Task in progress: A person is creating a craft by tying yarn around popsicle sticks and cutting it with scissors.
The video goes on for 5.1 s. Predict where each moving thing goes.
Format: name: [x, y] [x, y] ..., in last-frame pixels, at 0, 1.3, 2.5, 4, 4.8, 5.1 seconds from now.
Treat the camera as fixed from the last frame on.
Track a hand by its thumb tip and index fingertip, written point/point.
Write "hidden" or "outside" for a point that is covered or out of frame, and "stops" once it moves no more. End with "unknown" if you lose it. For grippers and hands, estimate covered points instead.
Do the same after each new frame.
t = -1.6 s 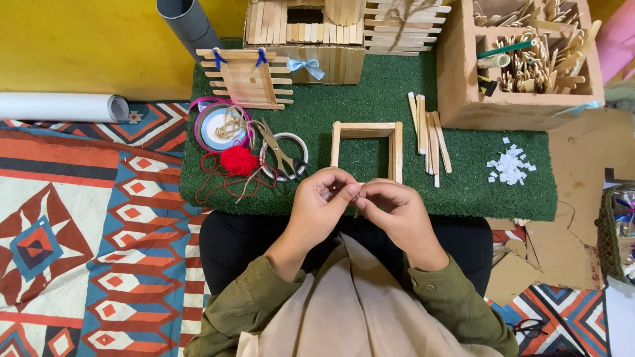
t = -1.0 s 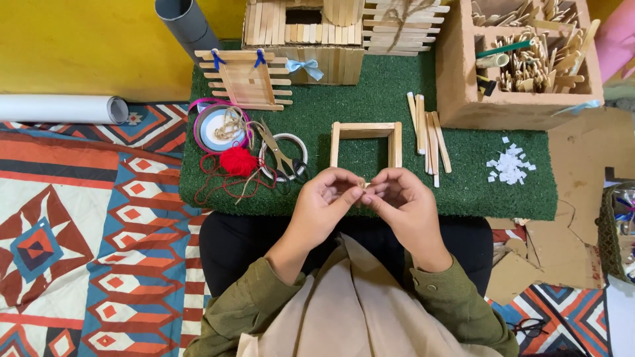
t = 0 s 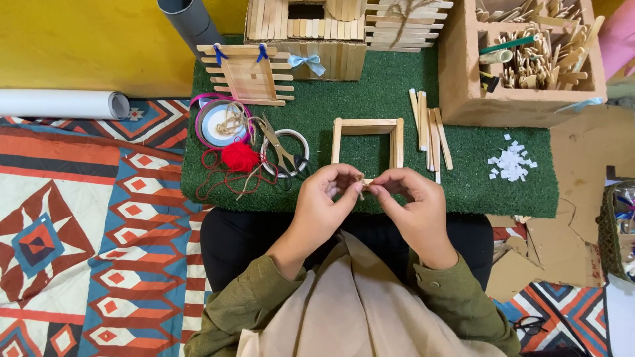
right hand: [372, 188]/[374, 182] [377, 179]/[368, 178] [366, 190]/[368, 184] [365, 187]/[367, 184] [366, 189]/[373, 175] [361, 195]/[368, 176]

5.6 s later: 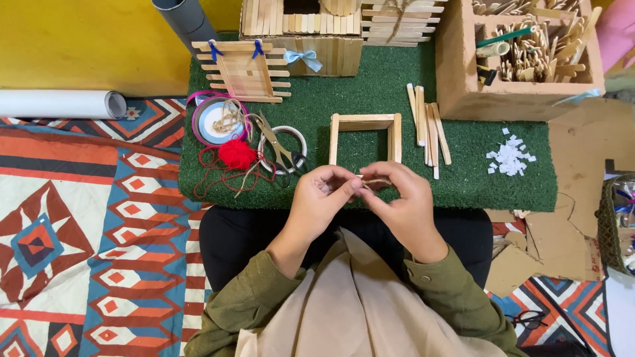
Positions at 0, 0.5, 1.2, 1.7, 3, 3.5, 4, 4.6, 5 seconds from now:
left hand: [359, 182]/[358, 179] [355, 181]/[355, 184] [362, 188]/[362, 181] [359, 186]/[361, 182] [357, 193]/[359, 182] [365, 193]/[365, 187] [362, 196]/[362, 193] [365, 191]/[362, 188] [362, 186]/[367, 180]
right hand: [360, 189]/[364, 172] [362, 190]/[364, 183] [371, 187]/[380, 171] [373, 182]/[376, 179] [364, 202]/[366, 183] [372, 191]/[370, 187] [376, 190]/[372, 189] [381, 176]/[378, 180] [372, 193]/[372, 184]

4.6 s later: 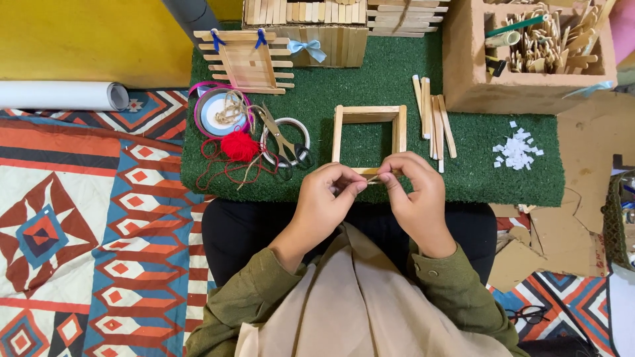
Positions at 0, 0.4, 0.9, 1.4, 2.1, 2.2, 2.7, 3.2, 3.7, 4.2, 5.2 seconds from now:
short piece of jute twine: [372, 180] [367, 183] [369, 173] [371, 182] [404, 175] [400, 176] [403, 171] [403, 175] [407, 177] [402, 187] [398, 180]
left hand: [366, 185]/[363, 182] [363, 179]/[368, 173] [363, 174]/[362, 175] [369, 180]/[372, 176] [374, 173]/[392, 160] [376, 177]/[399, 166] [385, 178]/[404, 166] [399, 177]/[395, 160] [410, 190]/[404, 174] [392, 182]/[394, 179] [383, 176]/[382, 174]
right hand: [382, 169]/[379, 173] [374, 187]/[374, 178] [366, 186]/[374, 180] [370, 187]/[374, 177] [410, 176]/[410, 175] [407, 177]/[407, 176] [410, 185]/[412, 173] [413, 183]/[411, 177] [417, 183]/[417, 180] [411, 192]/[412, 189] [415, 182]/[418, 176]

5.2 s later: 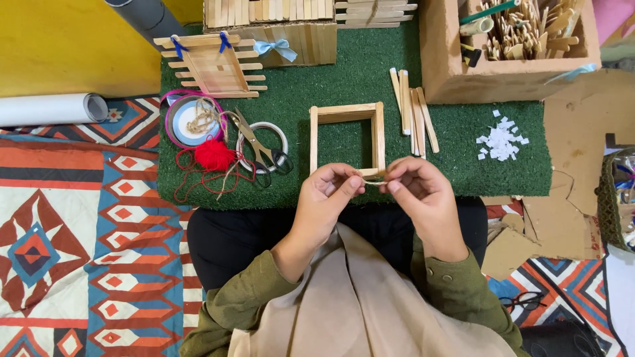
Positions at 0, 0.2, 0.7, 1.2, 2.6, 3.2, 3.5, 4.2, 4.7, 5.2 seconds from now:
right hand: [391, 182]/[392, 176] [390, 180]/[398, 169] [373, 186]/[380, 177] [372, 190]/[376, 177] [374, 190]/[391, 172] [377, 184]/[393, 173] [372, 184]/[387, 177] [363, 186]/[369, 171] [366, 182]/[367, 181] [369, 182]/[370, 186]

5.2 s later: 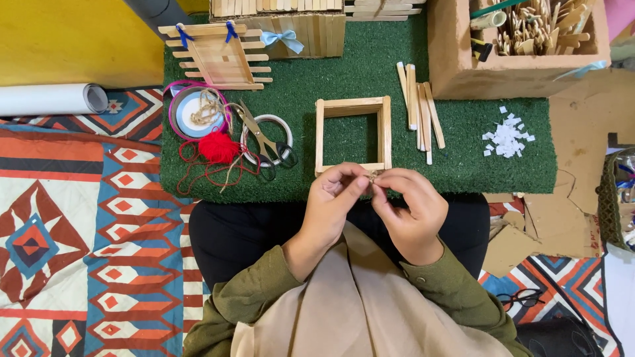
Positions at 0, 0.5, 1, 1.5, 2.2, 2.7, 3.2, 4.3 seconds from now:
short piece of jute twine: [372, 179] [372, 177] [372, 179] [371, 180] [361, 171] [360, 174] [365, 178] [366, 177]
left hand: [366, 180]/[367, 174] [370, 180]/[371, 172] [371, 183]/[371, 168] [370, 176]/[372, 176] [354, 171]/[356, 170] [355, 172]/[357, 173] stops
right hand: [375, 178]/[375, 182] [374, 181]/[382, 177] [373, 184]/[379, 182] [377, 178]/[375, 173] [347, 194]/[362, 177] [368, 183]/[369, 180] [371, 180]/[373, 177] [368, 181]/[370, 173]

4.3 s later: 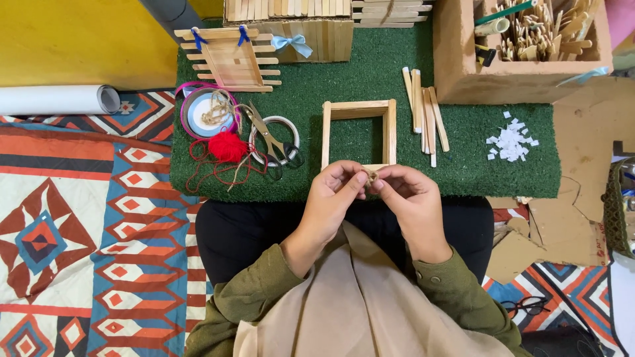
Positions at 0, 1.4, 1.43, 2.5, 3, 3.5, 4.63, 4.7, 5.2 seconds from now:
right hand: [373, 182]/[375, 174] [374, 178]/[376, 170] [373, 178]/[376, 170] [389, 176]/[393, 171] [374, 185]/[386, 170] [376, 185]/[388, 171] [371, 188]/[383, 186] [371, 189]/[383, 187] [384, 171]/[400, 161]

